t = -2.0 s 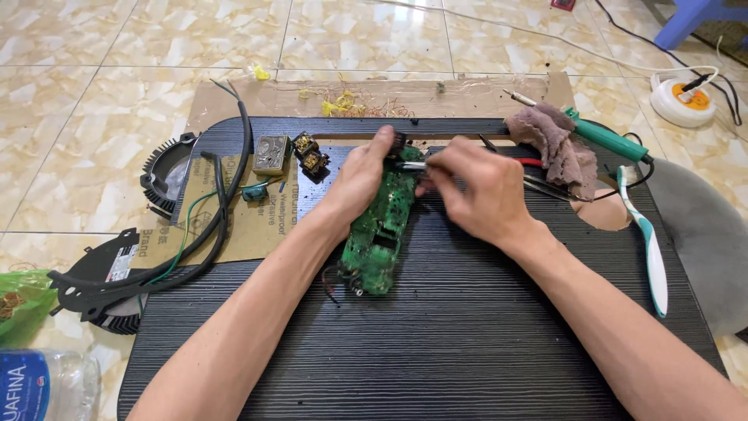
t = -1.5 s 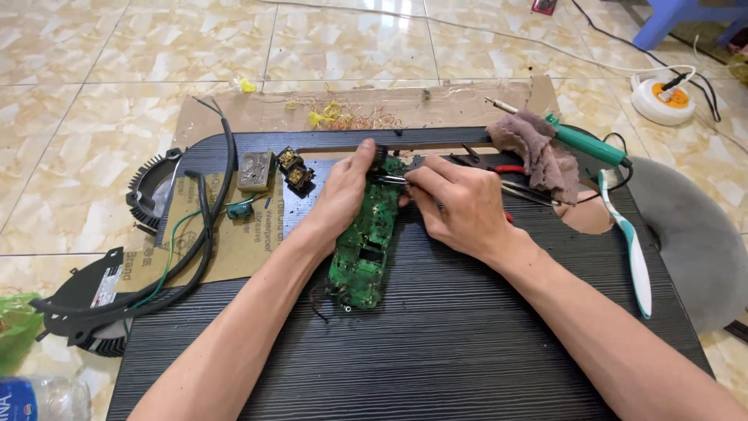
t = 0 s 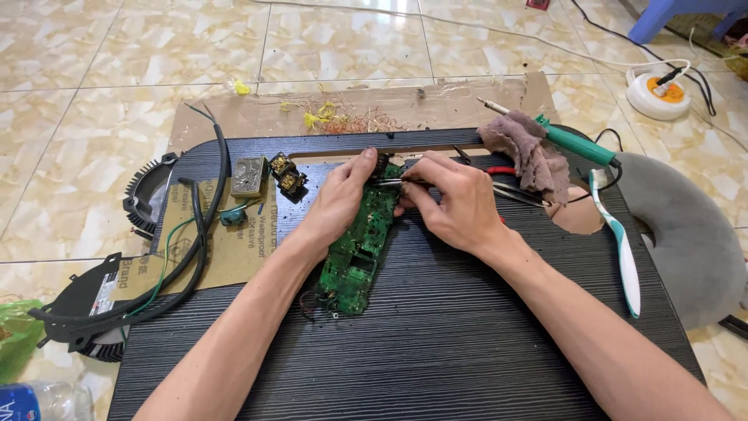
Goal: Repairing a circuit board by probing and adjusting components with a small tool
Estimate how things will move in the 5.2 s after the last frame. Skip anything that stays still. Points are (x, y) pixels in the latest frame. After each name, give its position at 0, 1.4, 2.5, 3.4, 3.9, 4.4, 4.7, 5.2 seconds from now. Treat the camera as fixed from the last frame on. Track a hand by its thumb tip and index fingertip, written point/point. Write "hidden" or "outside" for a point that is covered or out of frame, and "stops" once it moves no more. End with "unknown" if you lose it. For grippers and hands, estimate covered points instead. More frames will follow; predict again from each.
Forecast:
left hand: (387, 142)/(382, 156) (365, 155)/(384, 185) (381, 153)/(383, 164) (376, 153)/(386, 162) (373, 153)/(380, 160) (367, 146)/(375, 155) (349, 145)/(357, 152) (344, 141)/(347, 152)
right hand: (403, 185)/(405, 181) (403, 194)/(401, 196) (401, 190)/(401, 189) (402, 189)/(403, 185) (402, 187)/(402, 185) (402, 189)/(401, 186) (403, 190)/(404, 188) (398, 193)/(398, 192)

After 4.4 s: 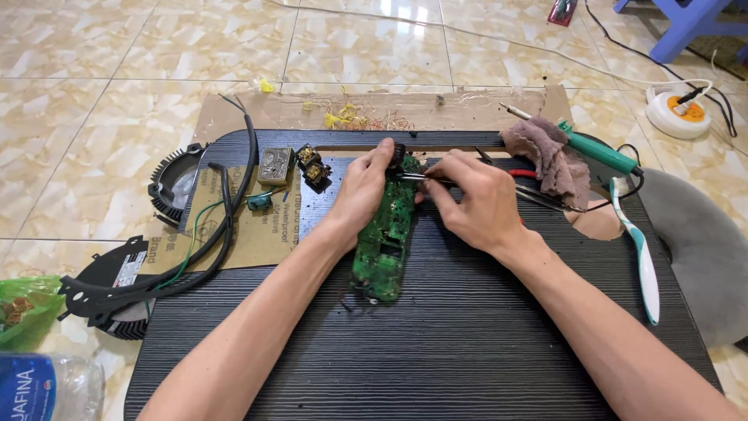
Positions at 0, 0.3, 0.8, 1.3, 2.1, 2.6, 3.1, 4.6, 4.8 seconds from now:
green circuit board: (386, 229) (391, 223) (396, 222) (398, 221) (400, 223) (395, 225) (396, 221) (389, 232) (389, 234)
left hand: (400, 136)/(402, 149) (383, 134)/(385, 144) (378, 129)/(375, 144) (366, 140)/(397, 153) (363, 146)/(392, 162) (368, 147)/(403, 168) (370, 138)/(391, 162) (398, 141)/(414, 167) (398, 144)/(421, 171)
right hand: (427, 182)/(426, 179) (429, 183)/(429, 181) (423, 185)/(423, 184) (422, 186)/(420, 185) (417, 186)/(418, 185) (426, 188)/(418, 184) (427, 181)/(421, 184) (435, 178)/(435, 188) (436, 183)/(436, 192)

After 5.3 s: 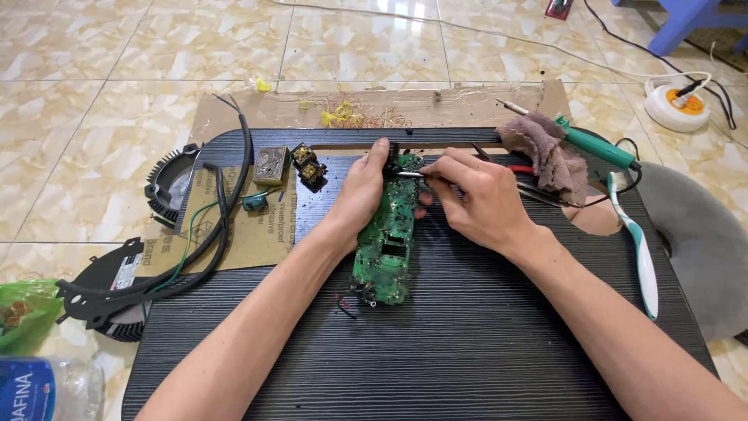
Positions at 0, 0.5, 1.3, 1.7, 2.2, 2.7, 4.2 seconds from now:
green circuit board: (389, 228) (383, 235) (380, 238) (383, 243) (389, 246) (391, 246) (393, 226)
metal tweezers: (418, 175) (420, 184) (419, 184) (421, 190) (421, 191) (423, 191) (419, 179)
left hand: (383, 141)/(402, 158) (394, 148)/(417, 176) (395, 145)/(414, 170) (409, 155)/(413, 173) (414, 156)/(421, 174) (419, 161)/(418, 177) (374, 132)/(404, 151)
right hand: (432, 178)/(428, 181) (430, 185)/(435, 197) (432, 184)/(430, 192) (435, 190)/(436, 201) (437, 193)/(444, 204) (451, 191)/(444, 201) (425, 189)/(423, 182)

